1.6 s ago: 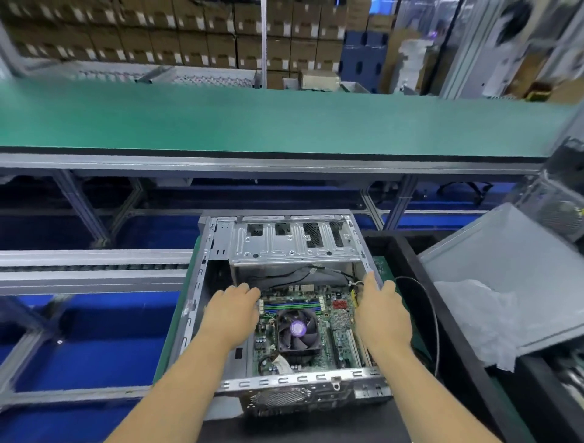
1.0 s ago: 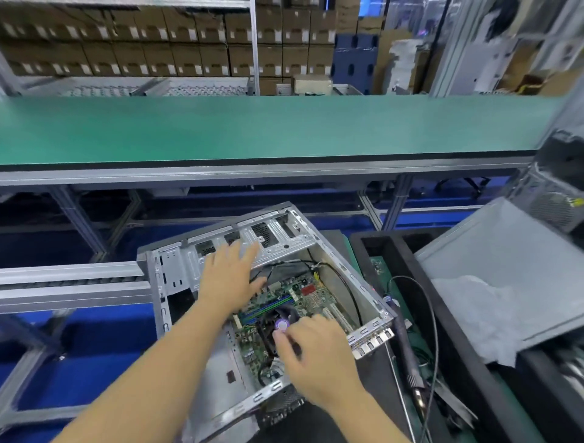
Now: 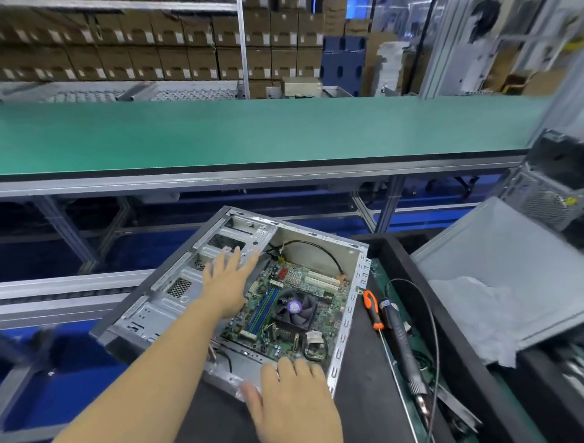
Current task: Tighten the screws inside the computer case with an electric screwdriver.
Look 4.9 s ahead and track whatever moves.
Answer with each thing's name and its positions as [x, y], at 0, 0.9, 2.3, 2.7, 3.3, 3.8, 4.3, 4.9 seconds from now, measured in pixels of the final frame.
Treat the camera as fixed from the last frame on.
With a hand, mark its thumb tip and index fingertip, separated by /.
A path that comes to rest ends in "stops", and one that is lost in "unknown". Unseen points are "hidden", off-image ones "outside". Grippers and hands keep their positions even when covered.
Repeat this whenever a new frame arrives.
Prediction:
open metal computer case: [251, 306] [246, 320] [274, 340] [276, 339] [274, 340] [275, 333] stops
black corded electric screwdriver: [403, 347] [403, 347] hidden [403, 335] [411, 318] [440, 223] [376, 208] [424, 175]
left hand: [226, 290]/[255, 248] [247, 291]/[228, 311] [288, 309]/[268, 339] [289, 309]/[268, 342] [289, 309]/[268, 341] [289, 309]/[271, 336] [301, 314]/[290, 329] [315, 312]/[302, 335]
right hand: [247, 397]/[274, 409] [289, 343]/[301, 363] [346, 288]/[351, 259] [382, 321]/[406, 321] [389, 309]/[399, 307] [423, 186]/[424, 205] [358, 176]/[361, 179] [391, 166]/[432, 148]

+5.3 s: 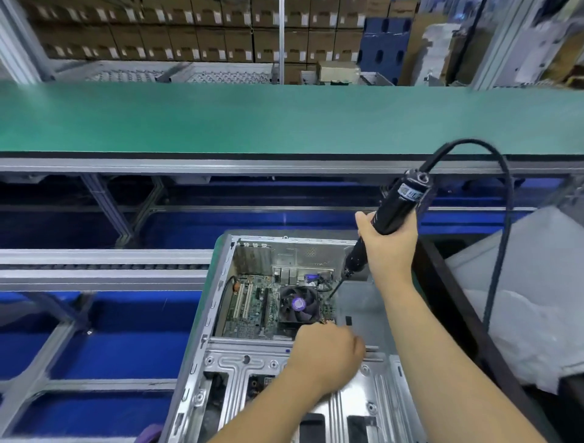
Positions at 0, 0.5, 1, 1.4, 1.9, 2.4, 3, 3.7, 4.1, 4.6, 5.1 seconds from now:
black corded electric screwdriver: [388, 221] [399, 235] [397, 236] [400, 235] [461, 206] [467, 204] [470, 210] [515, 239] [457, 224] [409, 229] [434, 218]
left hand: [358, 334]/[334, 354] [353, 292]/[359, 280] [350, 286]/[354, 285] [348, 285]/[351, 286] [335, 287]/[338, 285] [329, 286]/[334, 283] [351, 294]/[357, 296] [432, 266]/[441, 241] [376, 270]/[388, 272] [360, 289]/[365, 284] [342, 287]/[344, 283]
right hand: [360, 215]/[377, 211] [376, 229]/[390, 229] [374, 230]/[389, 228] [376, 230]/[390, 226] [428, 195]/[452, 193] [434, 192]/[456, 190] [435, 200]/[459, 198] [482, 222]/[507, 222] [429, 213]/[450, 211] [384, 222]/[398, 220] [404, 208]/[427, 202]

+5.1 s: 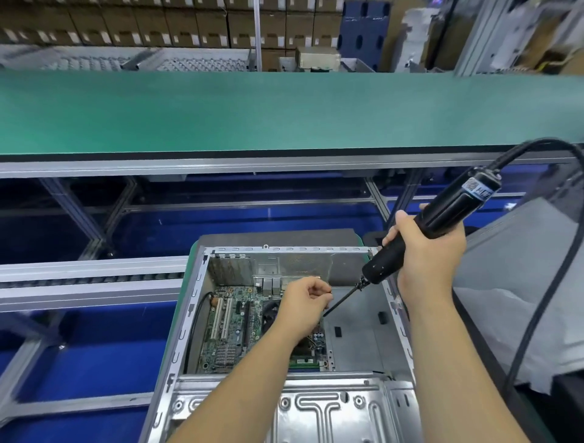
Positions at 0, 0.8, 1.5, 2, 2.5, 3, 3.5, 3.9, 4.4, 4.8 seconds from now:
black corded electric screwdriver: [431, 226] [467, 206] [437, 203] [340, 208] [347, 207] [351, 209] [351, 221] [337, 224] [345, 222] [348, 221]
left hand: [329, 297]/[330, 294] [324, 296]/[329, 294] [329, 296]/[330, 295] [317, 298]/[313, 299] [319, 290]/[318, 290] [313, 296]/[307, 297] [315, 309]/[306, 303] stops
right hand: [396, 214]/[423, 208] [428, 194]/[455, 191] [395, 193]/[420, 188] [309, 212]/[330, 206] [313, 211]/[336, 202] [319, 213]/[338, 209] [326, 222]/[340, 218] [313, 228]/[328, 223] [321, 225]/[335, 217] [323, 220]/[338, 210]

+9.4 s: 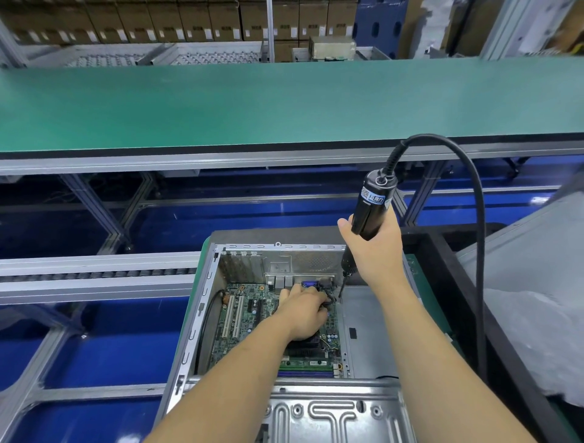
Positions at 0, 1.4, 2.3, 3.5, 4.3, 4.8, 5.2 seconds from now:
black corded electric screwdriver: [367, 221] [401, 235] [413, 240] [425, 259] [420, 246] [418, 248] [433, 240]
left hand: [323, 308]/[321, 308] [328, 296]/[340, 297] [329, 297]/[334, 297] [350, 300]/[359, 300] [349, 291]/[348, 292] [328, 302]/[335, 303] [330, 304]/[339, 305]
right hand: [339, 219]/[357, 213] [372, 231]/[393, 222] [384, 234]/[402, 228] [387, 246]/[409, 244] [391, 237]/[406, 235] [387, 242]/[403, 240] [400, 232]/[412, 231]

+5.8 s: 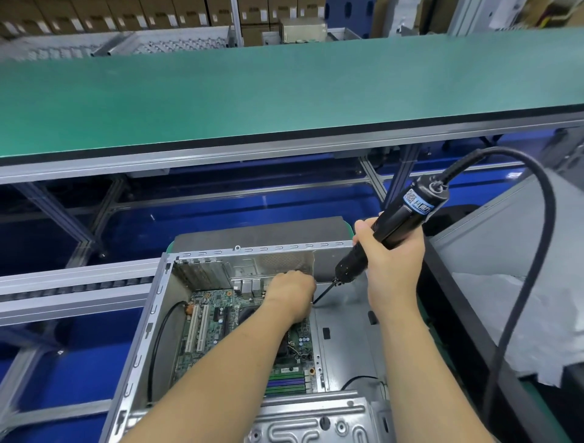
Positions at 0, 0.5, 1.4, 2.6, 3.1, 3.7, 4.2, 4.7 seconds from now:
black corded electric screwdriver: [391, 230] [393, 232] [390, 233] [385, 235] [426, 202] [434, 189] stops
left hand: [298, 294]/[301, 289] [295, 294]/[303, 289] [296, 294]/[306, 290] [288, 283]/[291, 278] stops
right hand: [358, 224]/[374, 221] [360, 227]/[375, 224] [357, 228]/[371, 226] [347, 223]/[375, 223] [388, 179]/[411, 189] [397, 160]/[415, 175] [402, 154]/[418, 171] [397, 158]/[412, 172]

